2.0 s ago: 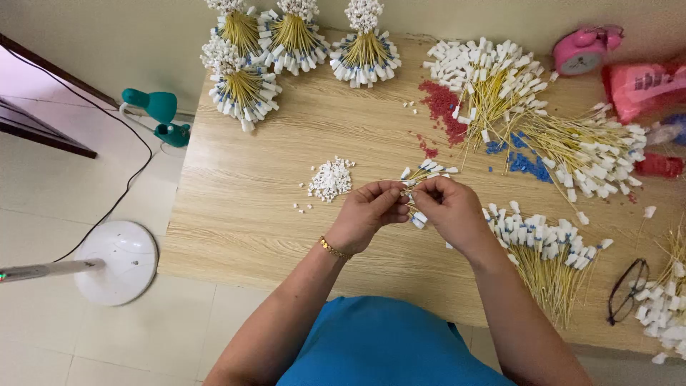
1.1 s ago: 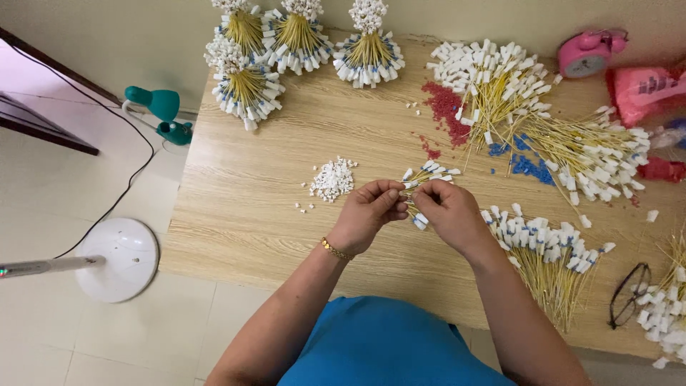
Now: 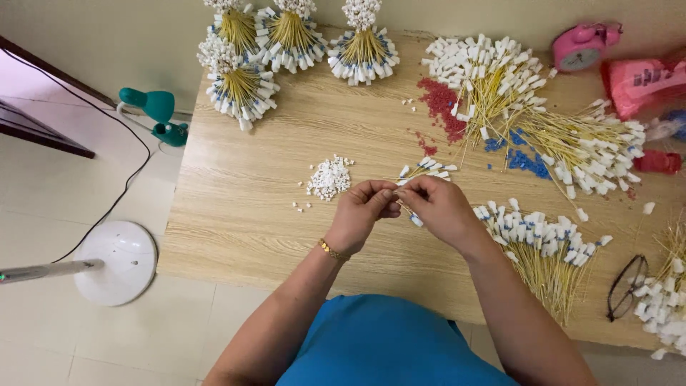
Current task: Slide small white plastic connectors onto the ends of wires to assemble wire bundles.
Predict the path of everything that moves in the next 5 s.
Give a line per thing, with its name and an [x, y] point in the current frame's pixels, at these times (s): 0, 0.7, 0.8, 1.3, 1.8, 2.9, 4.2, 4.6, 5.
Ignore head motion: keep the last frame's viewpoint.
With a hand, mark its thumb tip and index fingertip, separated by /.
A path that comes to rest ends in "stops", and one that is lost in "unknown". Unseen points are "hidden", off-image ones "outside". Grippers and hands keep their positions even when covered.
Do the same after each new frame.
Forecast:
yellow wire with white plug: [416, 199] [392, 228] [396, 233] [402, 243] stops
yellow wire with white plug: hidden hidden hidden hidden [410, 174] [427, 197] [420, 199] [417, 207] [419, 208]
small white plastic connector: [396, 193] hidden hidden hidden hidden hidden hidden [368, 237] [368, 237]
left hand: [387, 191]/[394, 187] [369, 225]/[371, 225] [363, 231]/[363, 228] [384, 210]/[386, 204] [394, 195]/[391, 194] [406, 196]/[408, 197] [393, 194]/[396, 197] [347, 209]/[345, 205] [318, 210]/[312, 207]
right hand: [401, 194]/[402, 195] [406, 217]/[411, 216] [421, 205]/[423, 205] [405, 191]/[402, 184] [449, 176]/[446, 173] [417, 197]/[417, 193] [412, 195]/[414, 199] [407, 209]/[411, 211] [408, 208]/[410, 213]

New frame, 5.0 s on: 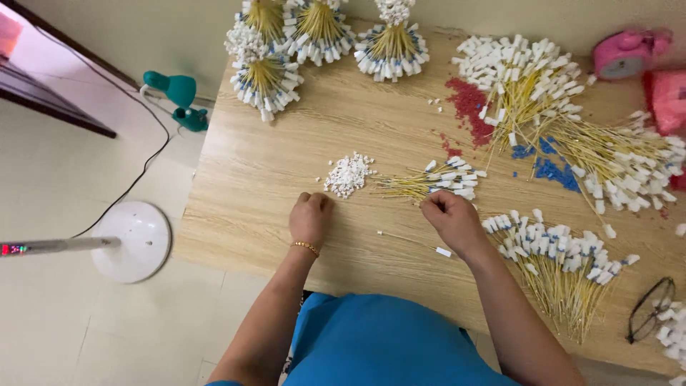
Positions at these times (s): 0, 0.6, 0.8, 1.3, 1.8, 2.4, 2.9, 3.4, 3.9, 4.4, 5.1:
yellow wire with white plug: [434, 205] [446, 201] [444, 201] [445, 205] [450, 197] [447, 200] [447, 202] [442, 203] [439, 205] [433, 213] [406, 237]
small white plastic connector: hidden hidden hidden hidden [420, 194] [423, 196] [425, 197] [423, 198] [421, 201] [413, 208] hidden
left hand: [330, 200]/[324, 197] [332, 203]/[325, 200] [331, 202]/[325, 202] [330, 205]/[327, 202] [412, 197]/[412, 189] [415, 198]/[422, 190] [415, 199]/[421, 193] [412, 199]/[420, 193] [408, 201]/[414, 195] [405, 203]/[411, 199] [367, 233]/[371, 229]
right hand: [422, 204]/[424, 209] [434, 201]/[435, 206] [432, 201]/[432, 206] [434, 205]/[433, 208] [440, 198]/[440, 204] [442, 198]/[443, 204] [439, 201]/[444, 204] [431, 203]/[438, 203] [429, 204]/[432, 205] [419, 208]/[422, 211] [440, 207]/[443, 203]

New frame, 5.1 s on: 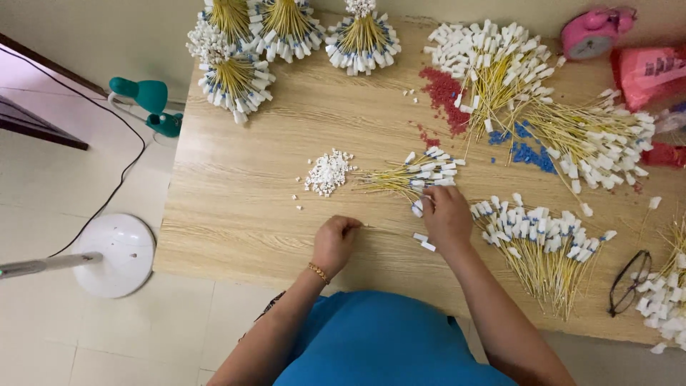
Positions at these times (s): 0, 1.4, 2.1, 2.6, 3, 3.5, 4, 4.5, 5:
yellow wire with white plug: [401, 190] [414, 199] [415, 196] [403, 203] [410, 202] [416, 196] stops
left hand: [353, 229]/[357, 225] [388, 200]/[388, 204] [383, 195]/[388, 194] [379, 201]/[381, 203] [298, 206]/[299, 198] [350, 200]/[349, 197] [382, 197]/[388, 196] [382, 193]/[388, 195] [383, 191]/[388, 190]
right hand: [423, 197]/[426, 194] [399, 201]/[402, 196] [402, 197]/[403, 197] [392, 205]/[394, 203] [397, 203]/[398, 205] [402, 198]/[404, 203] [402, 200]/[403, 202] [401, 195]/[402, 198] [398, 190]/[403, 190]

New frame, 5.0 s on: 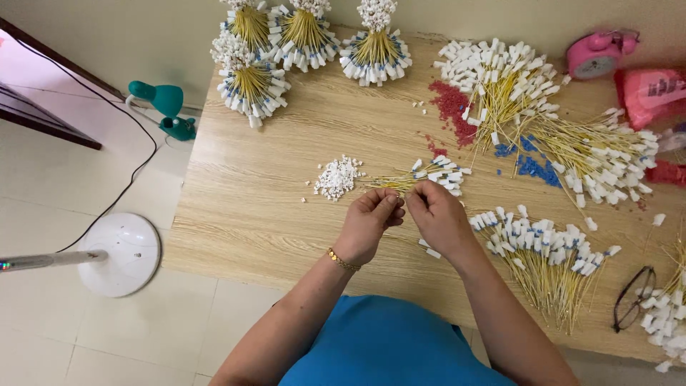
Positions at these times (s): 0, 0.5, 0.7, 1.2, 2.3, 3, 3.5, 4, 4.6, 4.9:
yellow wire with white plug: [421, 199] [421, 199] [421, 199] [422, 199] [422, 201] [420, 204] [420, 206] [420, 208] [417, 212] [413, 226]
small white plastic connector: [400, 195] [398, 194] [398, 195] [399, 195] [397, 197] [399, 200] [397, 201] [398, 203] [397, 208] [392, 221]
left hand: [392, 197]/[397, 196] [390, 197]/[395, 191] [391, 199]/[396, 192] [390, 198]/[396, 193] [389, 199]/[396, 194] [390, 201]/[396, 196] [389, 202]/[395, 199] [389, 204]/[395, 199] [390, 207]/[396, 203] [387, 219]/[392, 218]
right hand: [408, 195]/[413, 196] [409, 197]/[413, 200] [409, 196]/[413, 199] [411, 197]/[415, 203] [410, 199]/[414, 203] [409, 202]/[415, 204] [407, 202]/[411, 206] [408, 205]/[413, 207] [404, 207]/[410, 212] [396, 221]/[404, 223]

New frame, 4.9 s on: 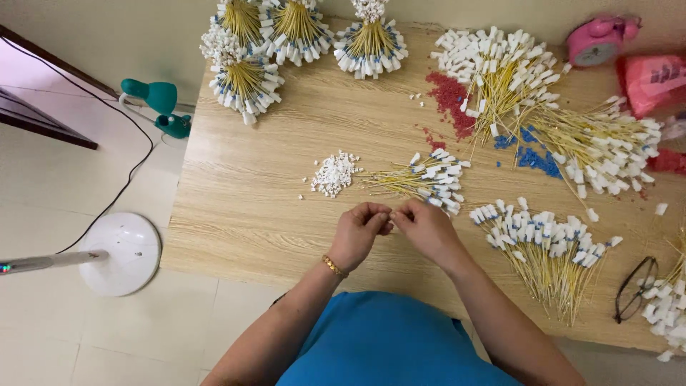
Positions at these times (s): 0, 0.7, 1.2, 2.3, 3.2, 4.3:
yellow wire with white plug: [411, 221] [393, 237] stops
yellow wire with white plug: hidden hidden [416, 188] [417, 198] [419, 209] [425, 202]
small white plastic connector: [389, 217] hidden hidden hidden [358, 226] hidden
left hand: [384, 214]/[389, 213] [363, 224]/[363, 217] [407, 199]/[405, 174] [389, 197]/[393, 201] [307, 193]/[296, 187] [390, 201]/[399, 196]
right hand: [393, 216]/[402, 218] [413, 214]/[425, 209] [432, 197]/[434, 186] [403, 200]/[402, 198] [405, 210]/[406, 211] [415, 203]/[416, 206]

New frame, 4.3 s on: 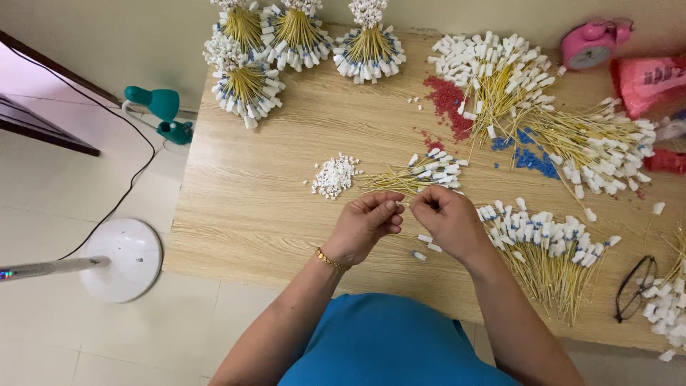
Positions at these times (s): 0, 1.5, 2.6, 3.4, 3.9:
yellow wire with white plug: [424, 205] [417, 214] [411, 226] [398, 231] [398, 231]
small white plastic connector: [399, 203] [395, 208] [391, 223] [369, 233] [369, 233]
left hand: [390, 204]/[399, 199] [387, 204]/[396, 204] [384, 218]/[391, 218] [361, 224]/[360, 220] [407, 215]/[406, 198]
right hand: [415, 206]/[416, 209] [405, 213]/[408, 215] [396, 223]/[397, 224] [424, 218]/[430, 211] [422, 219]/[425, 209]

